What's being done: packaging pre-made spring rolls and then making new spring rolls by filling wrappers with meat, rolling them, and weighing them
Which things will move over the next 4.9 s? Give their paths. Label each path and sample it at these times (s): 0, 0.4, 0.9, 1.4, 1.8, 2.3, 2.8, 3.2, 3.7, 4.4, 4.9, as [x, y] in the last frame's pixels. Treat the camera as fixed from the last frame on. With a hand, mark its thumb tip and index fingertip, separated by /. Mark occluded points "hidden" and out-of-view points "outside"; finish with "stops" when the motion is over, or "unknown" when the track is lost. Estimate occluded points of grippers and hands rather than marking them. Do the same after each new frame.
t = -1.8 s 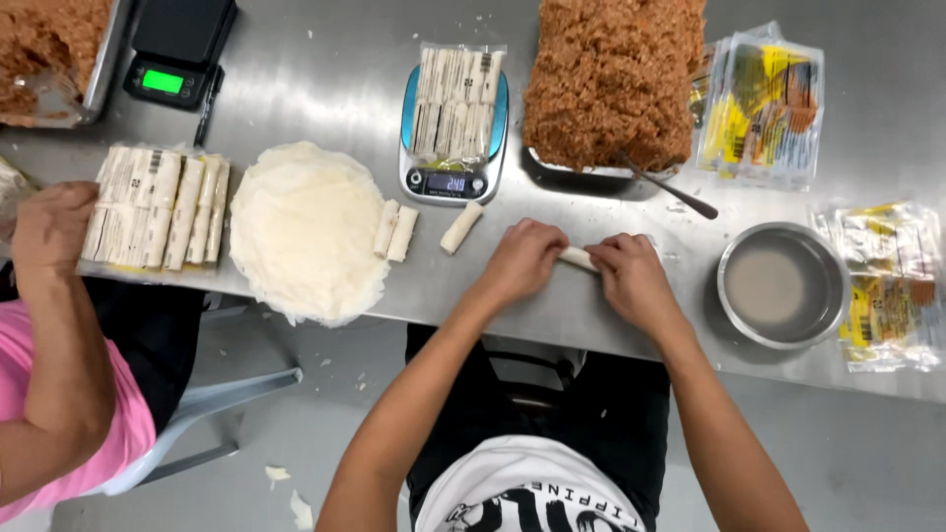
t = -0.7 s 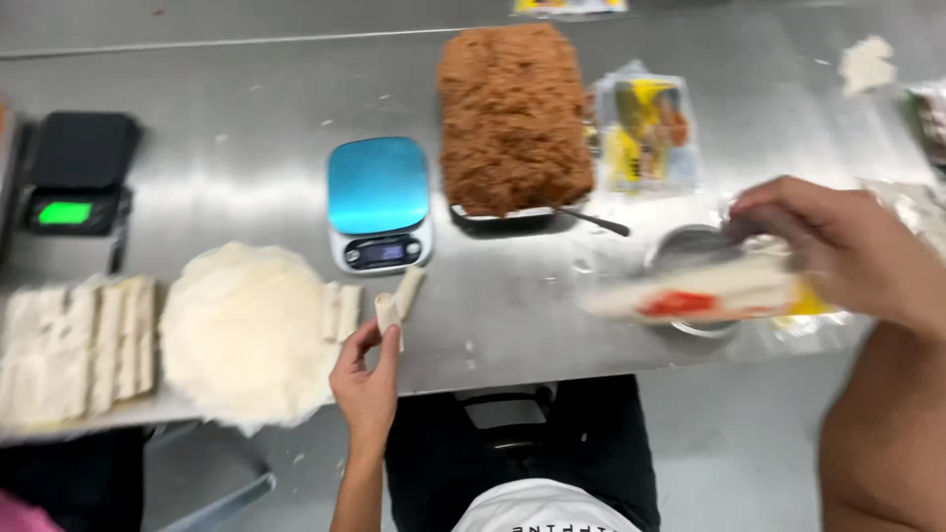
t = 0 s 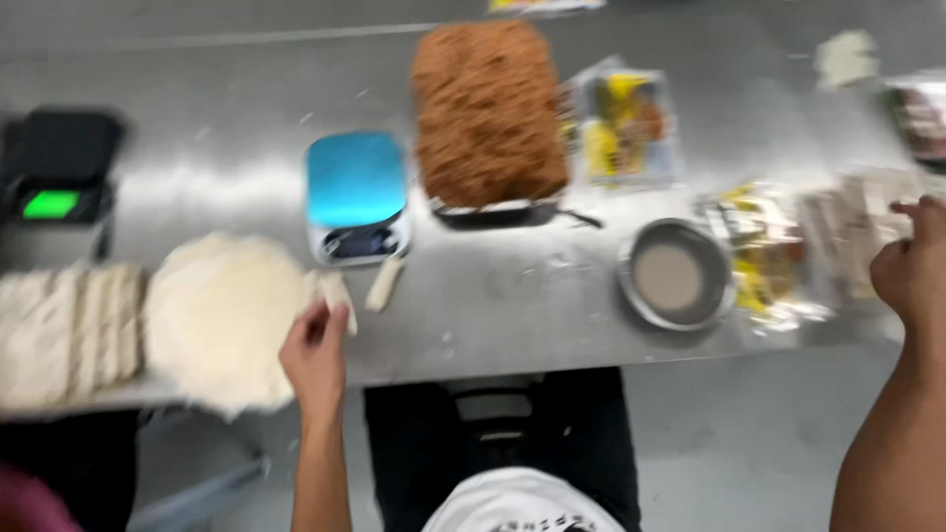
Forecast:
clear pack of spring rolls: [882, 229] hidden hidden hidden hidden hidden hidden [801, 255] stops
spring roll: [337, 300] [291, 280] [341, 197] stops
spring roll: [313, 291] [313, 291] [311, 241] [308, 185] [327, 197] stops
spring roll: [313, 302] [313, 302] [313, 302] [367, 175] [371, 188] stops
spring roll: [384, 284] [372, 258] [363, 184] [357, 192] stops
metal fork: [569, 214] [569, 214] [569, 214] [569, 214] [569, 214] [569, 214] [569, 214] [569, 214] [573, 187] [539, 321] [575, 169]
spring roll wrapper: hidden hidden hidden hidden hidden [235, 325] [378, 359] [506, 273] [484, 300] stops
left hand: [341, 312]/[329, 306] [306, 288]/[293, 280] [321, 231]/[323, 234] [315, 193]/[300, 193] [278, 181]/[276, 179] [302, 327]/[303, 324] [350, 326]/[365, 322] [430, 319]/[450, 306] [482, 347]/[491, 346] [455, 358]/[450, 313] [498, 316]/[491, 314]
right hand: [883, 253]/[870, 215] [370, 267]/[354, 260] [355, 220]/[360, 208] [370, 183]/[375, 159] [376, 190]/[378, 184] [430, 348]/[420, 340] [418, 360]/[410, 308] [570, 306]/[550, 301] [620, 193]/[590, 179] [572, 342]/[555, 329] [586, 178]/[577, 177]

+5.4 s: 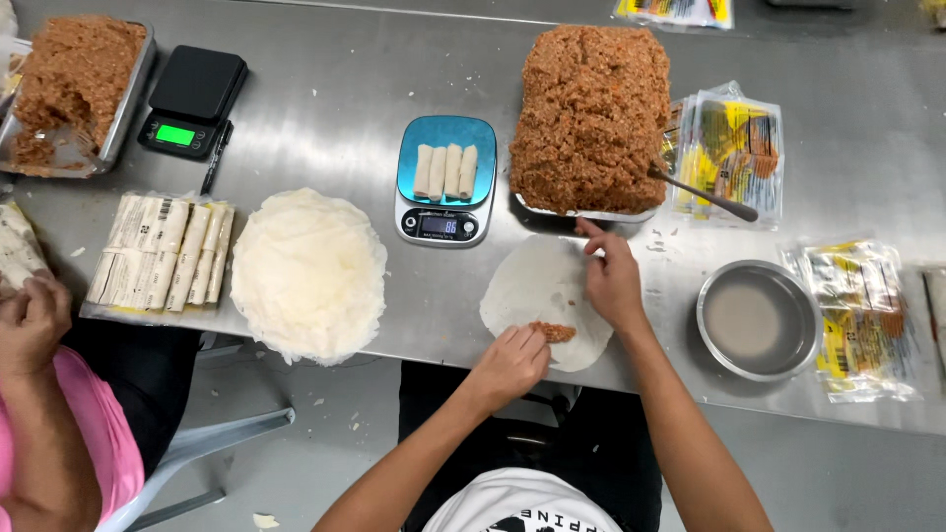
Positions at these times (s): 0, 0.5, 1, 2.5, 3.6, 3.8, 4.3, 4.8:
spring roll wrapper: [547, 303] [556, 289] [552, 284] [568, 279] [564, 316] [564, 319] [569, 296] [555, 295]
left hand: [547, 350]/[541, 351] [545, 332]/[548, 328] [546, 333]/[567, 319] [556, 299]/[563, 283] [554, 327]/[562, 316] [547, 327]/[557, 315] [549, 293]/[559, 288] [531, 286]/[539, 277]
right hand: [598, 266]/[596, 258] [576, 347]/[577, 314] [595, 338]/[582, 317] [579, 307]/[579, 294] [567, 312]/[564, 282] [575, 339]/[576, 323] [585, 297]/[581, 292] [567, 288]/[557, 285]

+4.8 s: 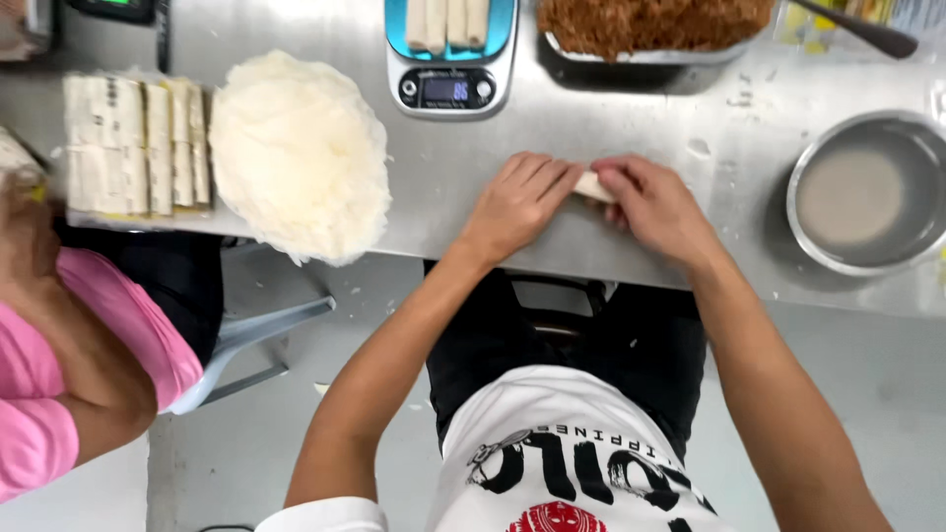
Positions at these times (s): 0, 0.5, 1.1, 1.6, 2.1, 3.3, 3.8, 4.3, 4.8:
metal fork: [850, 22] [850, 22] [850, 22] [850, 22] [850, 22] [766, 72] [709, 197] [756, 82] [756, 82]
spring roll wrapper: [593, 186] [392, 21] stops
spring roll wrapper: hidden hidden [310, 178] [658, 161] [595, 312] [593, 208] [587, 200] [589, 184] [569, 183]
left hand: [561, 176]/[572, 163] [357, 89]/[352, 72] [285, 157]/[297, 152] [597, 301]/[602, 257] [549, 303]/[526, 221] [570, 250]/[600, 248] [579, 266]/[578, 258] [584, 235]/[591, 223] [575, 225]/[586, 207]
right hand: [608, 175]/[596, 172] [605, 203]/[592, 194] [568, 240]/[565, 202] [677, 167]/[688, 147] [600, 291]/[606, 278] [787, 80]/[766, 76] [742, 211]/[728, 199] [620, 243]/[608, 215] [617, 225]/[596, 206]

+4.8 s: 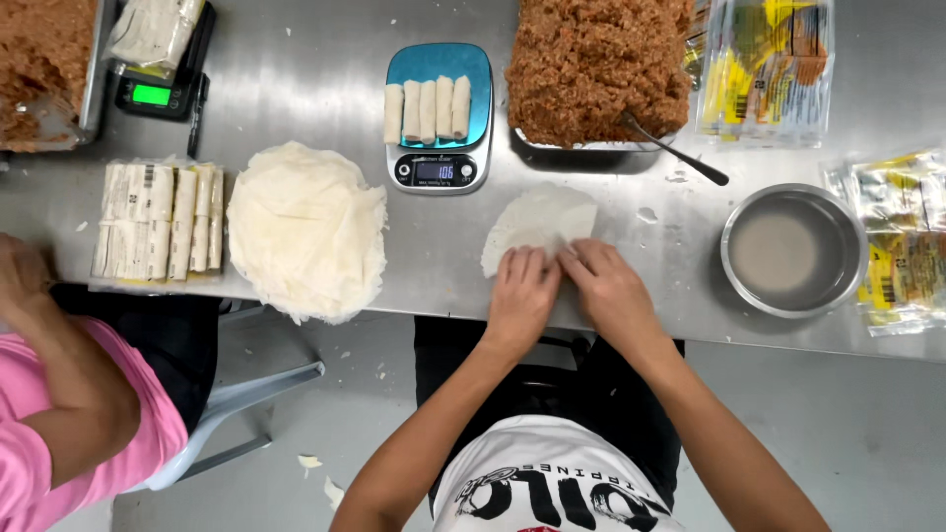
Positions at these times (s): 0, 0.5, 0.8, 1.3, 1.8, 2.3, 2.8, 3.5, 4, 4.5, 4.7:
spring roll wrapper: [541, 236] [556, 236] [561, 228] [566, 209] [558, 242] [553, 246] [558, 236] [559, 240] [446, 95] stops
spring roll wrapper: hidden hidden hidden hidden hidden hidden hidden hidden hidden [420, 233] [531, 280]
left hand: [548, 272]/[556, 256] [541, 281]/[558, 255] [551, 246]/[547, 242] [559, 230]/[562, 221] [543, 278]/[558, 250] [554, 275]/[562, 260] [553, 246]/[554, 244] [537, 235]/[546, 218] [415, 101]/[417, 100] [370, 213]/[376, 205] [511, 252]/[500, 229]
right hand: [584, 271]/[565, 255] [578, 279]/[574, 266] [573, 256]/[571, 248] [579, 230]/[579, 224] [685, 264]/[733, 228] [555, 260]/[549, 218] [572, 253]/[573, 245] [558, 220]/[554, 210] [560, 231]/[548, 217] [519, 262]/[524, 206] [537, 254]/[540, 213]

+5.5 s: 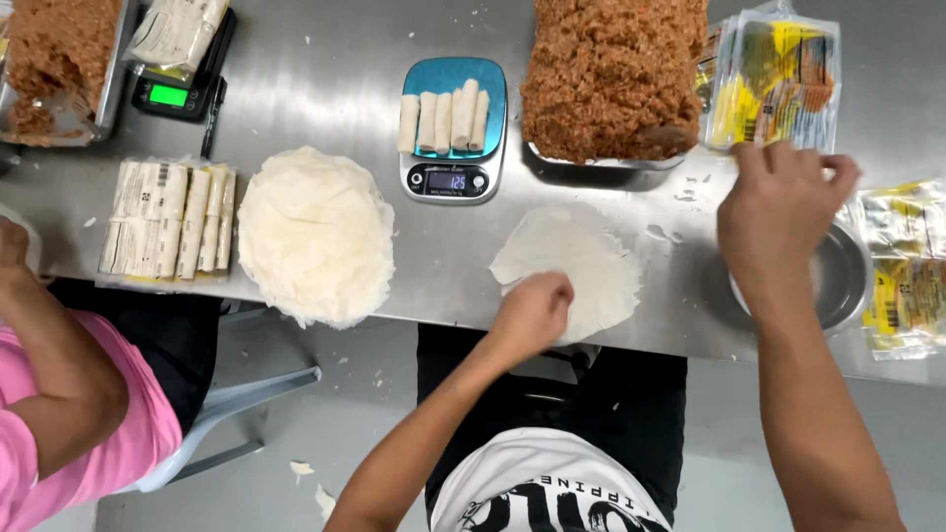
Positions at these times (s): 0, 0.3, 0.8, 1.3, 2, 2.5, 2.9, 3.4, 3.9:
metal fork: [707, 145] [642, 153] [609, 320] [679, 163] [671, 172] stops
spring roll wrapper: [569, 272] [581, 291] [565, 278] [568, 278] [562, 262] [566, 269] [554, 255] [575, 275] [577, 258]
left hand: [558, 300]/[564, 295] [539, 161]/[572, 178] [510, 297]/[524, 274] [559, 327]/[556, 328] [577, 308]/[573, 306] [564, 316]/[576, 291] [533, 297]/[549, 278] [555, 329]/[569, 302] [576, 279]/[571, 272]
right hand: [751, 173]/[724, 150] [679, 162]/[662, 158] [645, 347]/[629, 336] [712, 177]/[684, 159] [587, 314]/[581, 301] [602, 321]/[591, 293] [586, 313]/[563, 287] [580, 328]/[585, 303] [582, 277]/[584, 275]

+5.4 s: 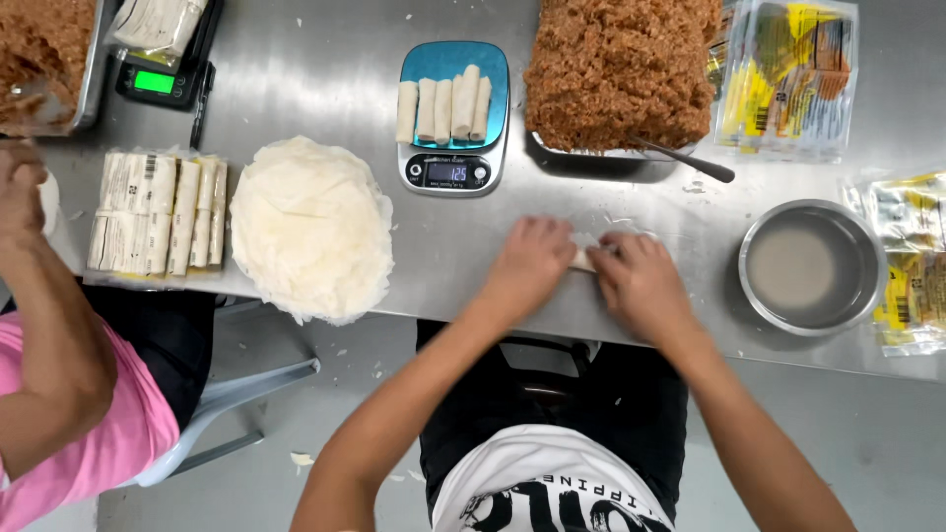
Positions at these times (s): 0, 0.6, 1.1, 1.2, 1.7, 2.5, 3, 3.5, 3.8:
metal fork: [681, 158] [681, 158] [681, 158] [681, 158] [681, 158] [681, 158] [681, 158] [677, 158] [705, 135]
spring roll wrapper: [584, 254] [579, 210] [441, 94] stops
spring roll wrapper: hidden hidden hidden hidden [293, 218] [572, 277] [595, 241] [586, 271] [571, 278]
left hand: [563, 256]/[568, 251] [558, 248]/[573, 220] [449, 101]/[431, 103] [419, 113]/[407, 115] [267, 196]/[277, 199] [488, 236]/[463, 205] [550, 259]/[563, 256] [554, 226]/[556, 210] [601, 254]/[589, 218]
right hand: [595, 272]/[590, 256] [583, 224]/[576, 216] [554, 268]/[542, 251] [555, 269]/[543, 254] [544, 280]/[536, 257] [610, 270]/[591, 249] [667, 277]/[638, 275] [668, 166]/[672, 153] [742, 142]/[723, 136]

